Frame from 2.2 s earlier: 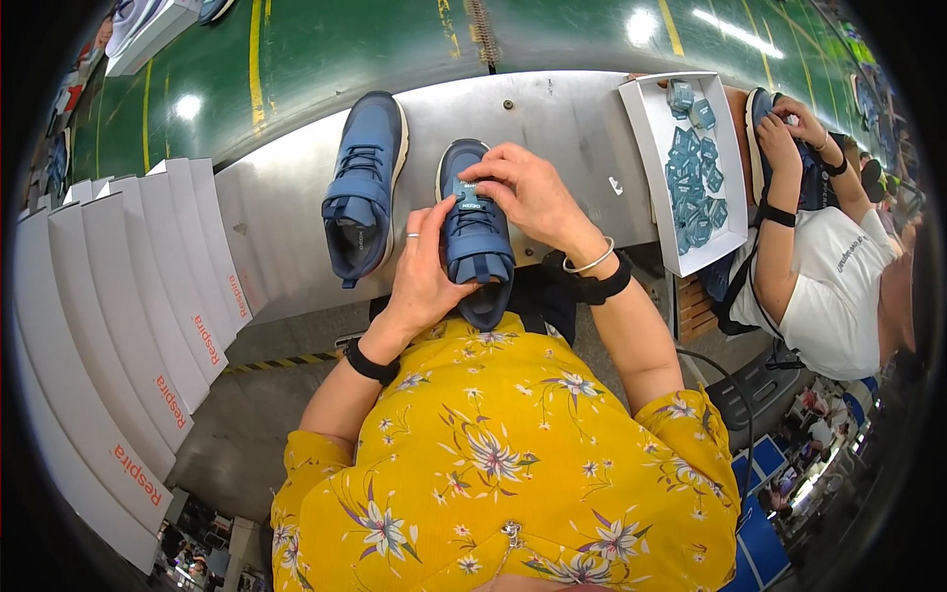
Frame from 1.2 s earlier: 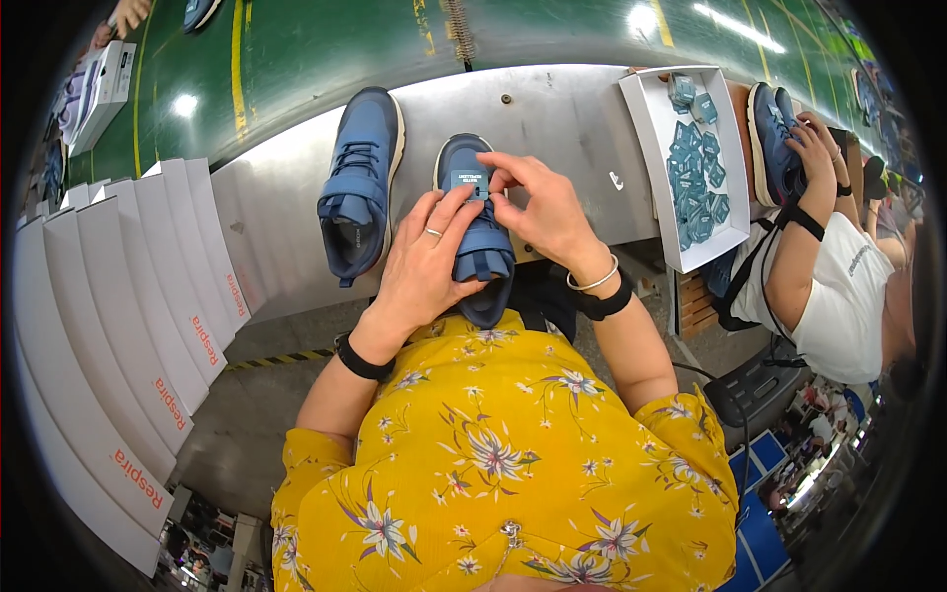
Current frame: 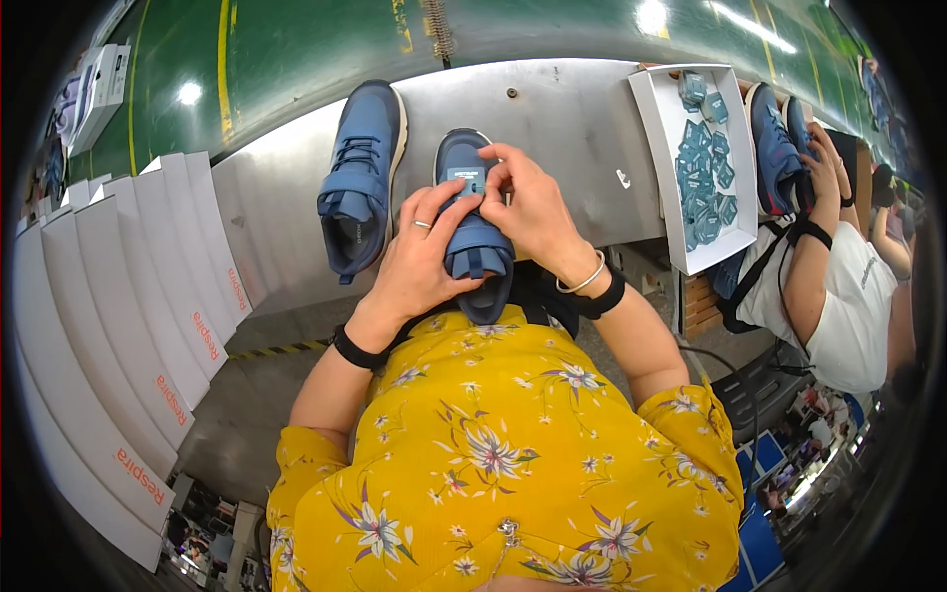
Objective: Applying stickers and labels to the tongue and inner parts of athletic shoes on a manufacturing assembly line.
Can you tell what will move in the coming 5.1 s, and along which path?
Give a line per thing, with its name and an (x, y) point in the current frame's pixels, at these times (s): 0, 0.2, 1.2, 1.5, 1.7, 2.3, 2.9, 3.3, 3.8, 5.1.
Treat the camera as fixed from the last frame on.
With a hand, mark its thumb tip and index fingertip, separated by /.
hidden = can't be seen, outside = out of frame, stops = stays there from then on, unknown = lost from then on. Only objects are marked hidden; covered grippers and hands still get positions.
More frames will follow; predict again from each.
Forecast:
blue sneaker with strap: (475, 228) (474, 227) (477, 229) (476, 228) (475, 228) (472, 220) (486, 195) (486, 195) (486, 195) (547, 158)
blue sneaker with strap: (361, 179) (361, 179) (361, 179) (361, 179) (361, 179) (361, 179) (361, 179) (356, 179) (395, 209) (396, 227)
small teal label tag: (466, 181) (465, 181) (467, 178) (466, 180) (467, 181) (484, 153) (484, 153) (484, 153) (484, 153) (559, 113)
small teal label tag: hidden hidden hidden hidden hidden hidden hidden (686, 132) (628, 131) (367, 208)
left hand: (473, 273)/(477, 199) (474, 275)/(480, 200) (480, 271)/(484, 193) (479, 268)/(478, 194) (478, 271)/(472, 196) (477, 262)/(459, 194) (401, 250)/(418, 206) (331, 218)/(327, 165) (379, 255)/(367, 208) (360, 214)/(362, 194)
right hand: (489, 194)/(483, 158) (489, 194)/(494, 158) (491, 187)/(509, 169) (496, 191)/(507, 175) (501, 199)/(501, 185) (707, 198)/(713, 183) (681, 138)/(694, 123) (678, 139)/(700, 127) (619, 143)/(615, 145) (551, 256)/(547, 228)

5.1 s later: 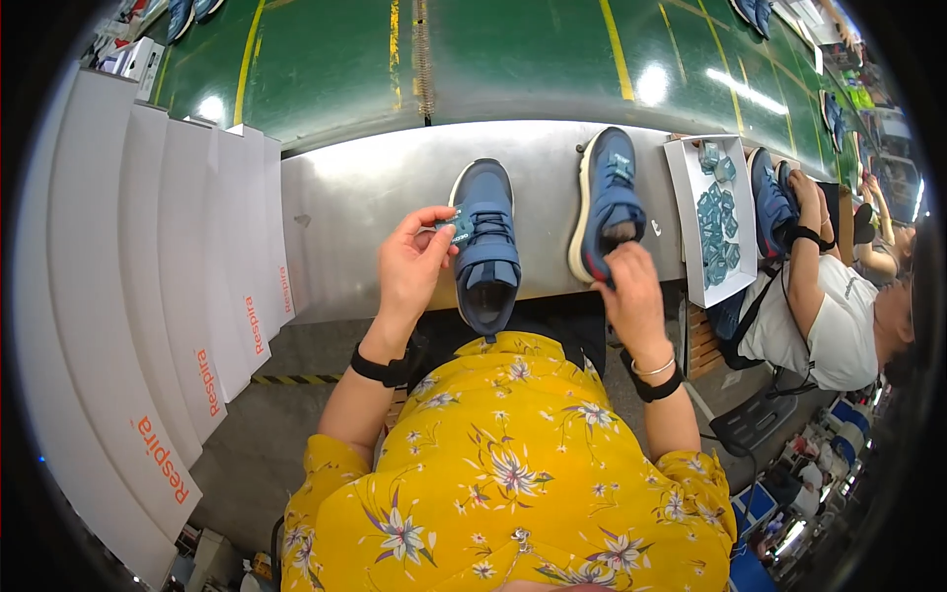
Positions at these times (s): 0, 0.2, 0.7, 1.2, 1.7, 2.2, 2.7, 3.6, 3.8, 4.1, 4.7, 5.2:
small teal label tag: (456, 226) (457, 220) (468, 221) (474, 216) (479, 210) (485, 210) (487, 206) (491, 203) (493, 204) (494, 201) (487, 203) (485, 205)
left hand: (450, 230)/(451, 212) (452, 222)/(452, 203) (466, 217)/(468, 199) (474, 218)/(472, 202) (484, 208)/(480, 192) (474, 207)/(478, 193) (464, 203)/(463, 193) (476, 219)/(469, 215) (481, 221)/(474, 215) (477, 214)/(472, 204) (468, 208)/(450, 193) (467, 207)/(445, 194)
right hand: (605, 287)/(609, 261) (609, 274)/(610, 242) (506, 216)/(491, 181) (502, 221)/(496, 190) (502, 220)/(502, 194) (509, 220)/(511, 206) (492, 224)/(495, 211) (498, 222)/(501, 211) (498, 220)/(503, 211) (498, 221)/(502, 212) (493, 223)/(493, 210) (493, 225)/(491, 213)

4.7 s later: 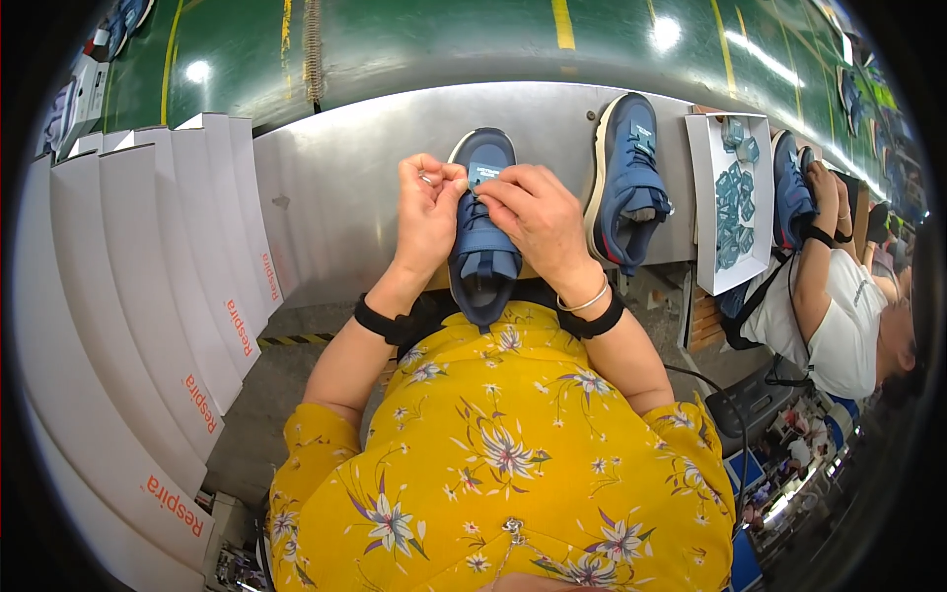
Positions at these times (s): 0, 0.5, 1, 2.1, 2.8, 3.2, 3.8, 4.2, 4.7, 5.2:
blue sneaker with strap: (627, 181) (627, 181) (627, 181) (627, 181) (627, 181) (626, 186) (564, 203) (553, 207) (596, 63) outside
blue sneaker with strap: (484, 226) (484, 226) (484, 226) (484, 226) (484, 226) (484, 229) (483, 228) (477, 211) outside outside
small teal label tag: (642, 139) (642, 139) (642, 139) (642, 139) (642, 139) (640, 142) (565, 161) (555, 172) outside outside
small teal label tag: (484, 176) (482, 178) (482, 175) (485, 175) (486, 178) (487, 180) (487, 182) (483, 186) (446, 46) outside
left hand: (463, 181)/(442, 165) (462, 181)/(437, 166) (462, 181)/(434, 172) (461, 193)/(464, 184) (441, 206)/(446, 196) (456, 247)/(449, 222) (469, 221)/(478, 188) (497, 285)/(529, 275) (558, 9)/outside outside
right hand: (491, 202)/(490, 189) (491, 205)/(488, 192) (491, 204)/(488, 195) (493, 199)/(492, 191) (575, 243)/(577, 232) (614, 260)/(629, 241) (554, 300)/(560, 276) (617, 250)/(616, 247) (649, 209)/(647, 206) (593, 213)/(594, 211)

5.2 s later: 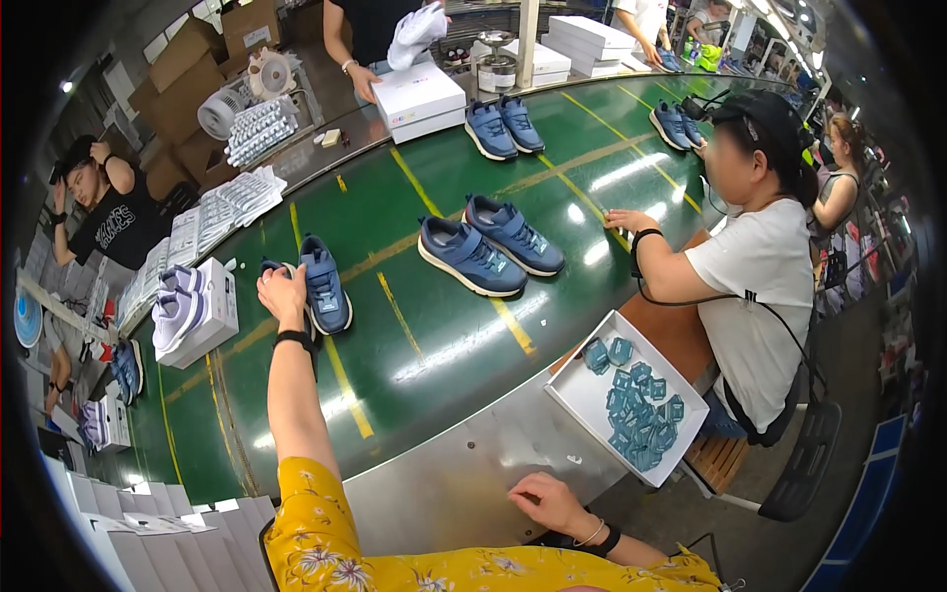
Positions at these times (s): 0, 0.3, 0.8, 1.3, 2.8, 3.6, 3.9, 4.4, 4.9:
small teal label tag: (308, 365) (288, 320) (288, 320) (288, 320) (288, 320) hidden hidden hidden hidden
blue sneaker with strap: (490, 130) (490, 130) (490, 130) (481, 131) (447, 493) (441, 494) (453, 498) stops
blue sneaker with strap: (519, 124) (519, 124) (519, 124) (509, 118) (495, 487) (507, 478) (507, 478) (522, 481) (534, 483)
small teal label tag: hidden hidden hidden hidden hidden hidden hidden (634, 351) (552, 454)
left hand: (303, 271)/(291, 271) (381, 394)/(361, 368) unknown
right hand: (517, 495)/(518, 492) (502, 492)/(504, 488) (484, 342)/(487, 337) (489, 146)/(494, 127) (507, 493)/(498, 503) (632, 382)/(634, 368) (626, 361)/(630, 345) (632, 363)/(641, 348) (561, 461)/(557, 439)

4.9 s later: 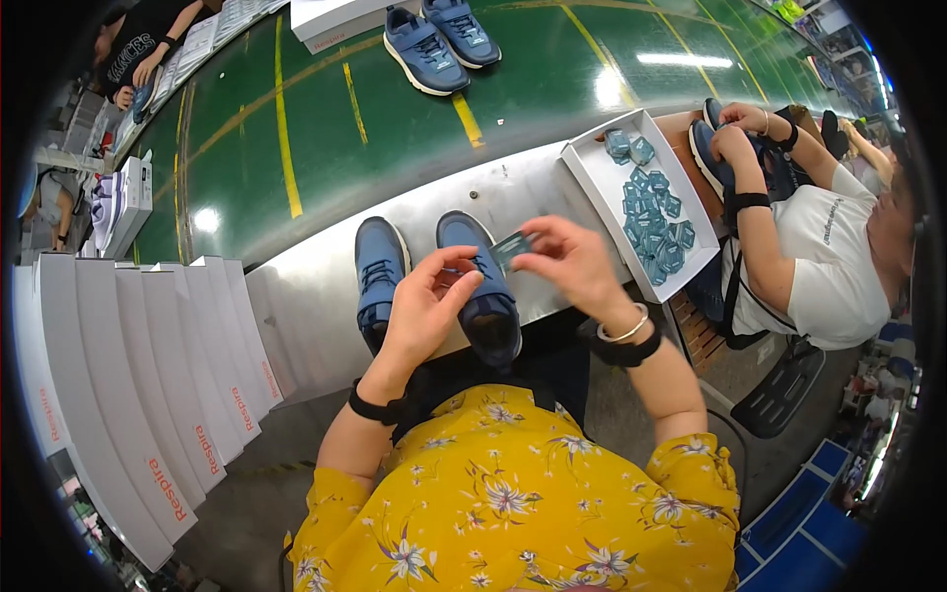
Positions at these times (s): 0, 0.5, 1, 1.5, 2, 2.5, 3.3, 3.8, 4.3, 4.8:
small teal label tag: (512, 249) (449, 252) (464, 270) (467, 265) (467, 263) (471, 255) stops
left hand: (476, 282)/(474, 256) (435, 251)/(439, 241) (461, 273)/(460, 264) (465, 269)/(461, 260) (465, 266)/(460, 258) (469, 257)/(461, 250) (470, 254)/(460, 242) (469, 249)/(459, 241) (462, 253)/(459, 252) (463, 265)/(458, 264)
right hand: (521, 260)/(522, 233) (488, 258)/(475, 235) (494, 266)/(474, 238) (489, 267)/(483, 237) (486, 267)/(490, 249) (486, 263)/(492, 250) (497, 258)/(494, 249) (496, 261)/(493, 249) (479, 268)/(481, 256) (484, 266)/(484, 255)

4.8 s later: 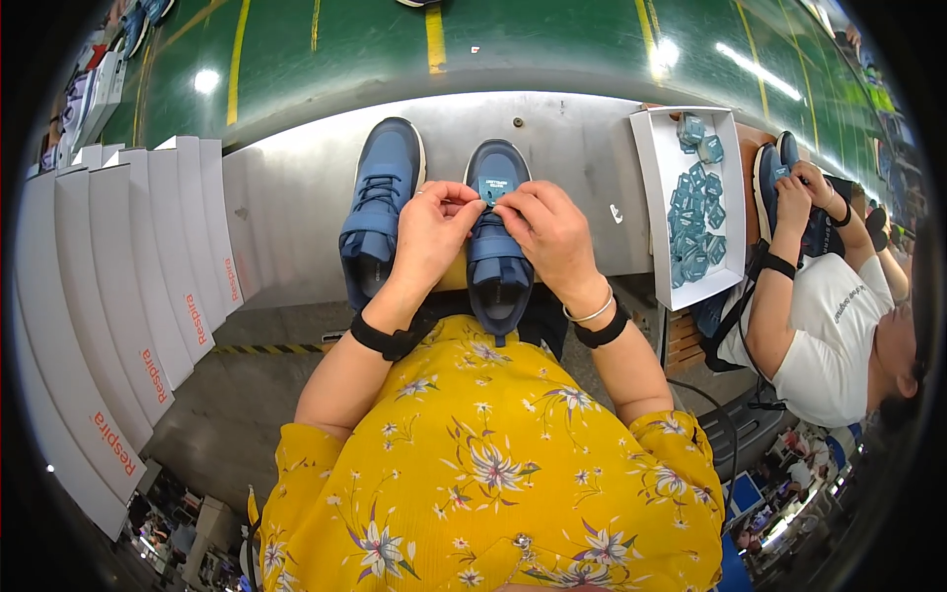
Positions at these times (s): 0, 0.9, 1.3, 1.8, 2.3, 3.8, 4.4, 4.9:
left hand: (478, 201)/(473, 197) (477, 193)/(475, 181) (468, 193)/(457, 183) (469, 190)/(455, 182) (470, 189)/(455, 186) (473, 204)/(474, 198) (405, 208)/(413, 199) (349, 256)/(336, 201)
right hand: (506, 211)/(510, 201) (506, 208)/(505, 193) (506, 215)/(497, 201) (507, 218)/(494, 204) (504, 212)/(496, 205) (538, 221)/(542, 213) (677, 197)/(690, 177) (672, 171)/(691, 166)

